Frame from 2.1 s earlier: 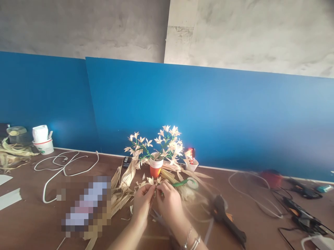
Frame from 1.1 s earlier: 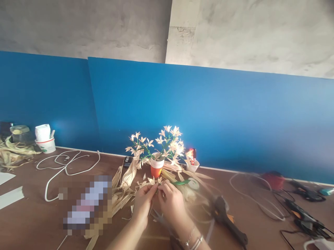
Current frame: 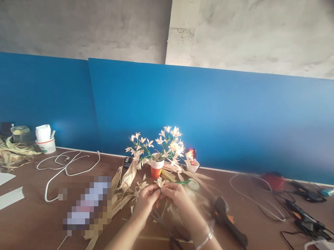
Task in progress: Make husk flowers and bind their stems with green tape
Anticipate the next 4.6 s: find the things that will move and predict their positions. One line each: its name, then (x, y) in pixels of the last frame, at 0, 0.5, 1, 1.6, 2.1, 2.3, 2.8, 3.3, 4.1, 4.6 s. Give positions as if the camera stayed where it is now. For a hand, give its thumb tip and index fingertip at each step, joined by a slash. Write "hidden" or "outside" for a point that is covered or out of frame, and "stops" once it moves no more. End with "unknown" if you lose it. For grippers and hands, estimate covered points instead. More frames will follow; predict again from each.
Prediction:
left hand: (163, 189)/(163, 188) (164, 192)/(163, 193) (160, 189)/(160, 193) (160, 186)/(159, 190) (159, 189)/(159, 192) (159, 190)/(158, 195) (157, 186)/(158, 191) (159, 186)/(160, 191) (156, 183)/(156, 189) (157, 182)/(156, 191)

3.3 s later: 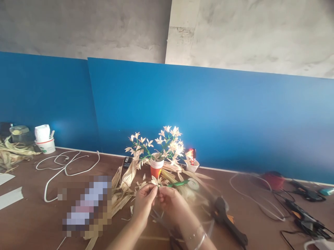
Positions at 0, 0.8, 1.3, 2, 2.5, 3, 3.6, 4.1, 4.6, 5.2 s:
small husk flower sprig: (156, 182) (154, 182) (154, 182) (154, 182) (158, 183) (161, 184) (162, 186) (163, 186) (162, 184) (160, 183)
left hand: (159, 186)/(159, 191) (156, 183)/(156, 189) (157, 182)/(156, 191) (157, 182)/(157, 192) (161, 188)/(162, 194) (163, 192)/(164, 197) (164, 196)/(163, 198) (165, 194)/(161, 197) (164, 195)/(159, 199) (164, 191)/(162, 198)
right hand: (160, 189)/(160, 194) (159, 189)/(156, 193) (158, 191)/(161, 194) (158, 186)/(159, 194) (160, 190)/(158, 191) (163, 192)/(162, 195) (164, 192)/(167, 198) (163, 192)/(166, 196) (160, 190)/(165, 197) (165, 192)/(160, 185)

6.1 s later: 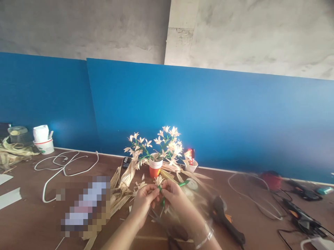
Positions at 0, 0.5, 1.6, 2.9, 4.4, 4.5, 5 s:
small husk flower sprig: (159, 182) (158, 182) (160, 185) (159, 186) (161, 189) (161, 189) (159, 185)
green floral tape: (182, 184) (183, 184) (182, 184) (165, 200) (177, 184) (179, 184) (161, 201)
right hand: (160, 192)/(162, 191) (158, 186)/(157, 191) (161, 192)/(161, 194) (173, 190)/(162, 176) (168, 193)/(166, 197) (167, 195)/(164, 197) (167, 195)/(161, 192)

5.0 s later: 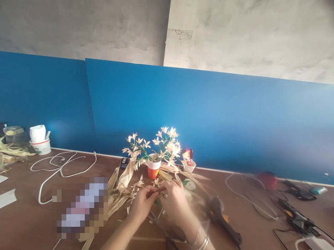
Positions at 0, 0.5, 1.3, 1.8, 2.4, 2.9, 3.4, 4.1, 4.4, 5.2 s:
small husk flower sprig: (158, 186) (157, 186) (158, 186) (158, 188) (157, 187) (156, 186) (158, 196) (156, 185) stops
green floral tape: (159, 202) (160, 202) (159, 207) (158, 208) (157, 209) (158, 208) (151, 217) (156, 211) (156, 209) (155, 213)
right hand: (165, 196)/(160, 192) (164, 194)/(159, 194) (164, 196)/(161, 196) (163, 196)/(161, 196) (158, 198)/(157, 197) (156, 193)/(157, 196) (158, 201)/(156, 206) (159, 192)/(156, 194) (157, 190)/(156, 193) (156, 197)/(156, 195)

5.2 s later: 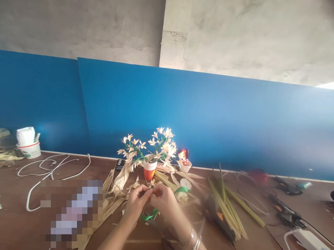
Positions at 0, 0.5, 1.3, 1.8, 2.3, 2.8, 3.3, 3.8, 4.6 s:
green floral tape: (151, 214) (153, 212) (149, 201) (165, 184) (172, 183) (171, 181) (177, 184) stops
left hand: (154, 189)/(152, 196) (154, 188)/(152, 195) (149, 187)/(151, 186) (151, 190)/(152, 194) (153, 187)/(151, 194) (153, 187)/(151, 195) (157, 195)/(154, 201) (157, 196)/(154, 203) (156, 192)/(154, 198)
right hand: (152, 198)/(152, 196) (152, 193)/(153, 199) (151, 194)/(149, 195) (155, 194)/(151, 199) (156, 190)/(151, 180) (158, 191)/(154, 192) (154, 190)/(154, 198) (154, 190)/(152, 196) (156, 192)/(154, 194)

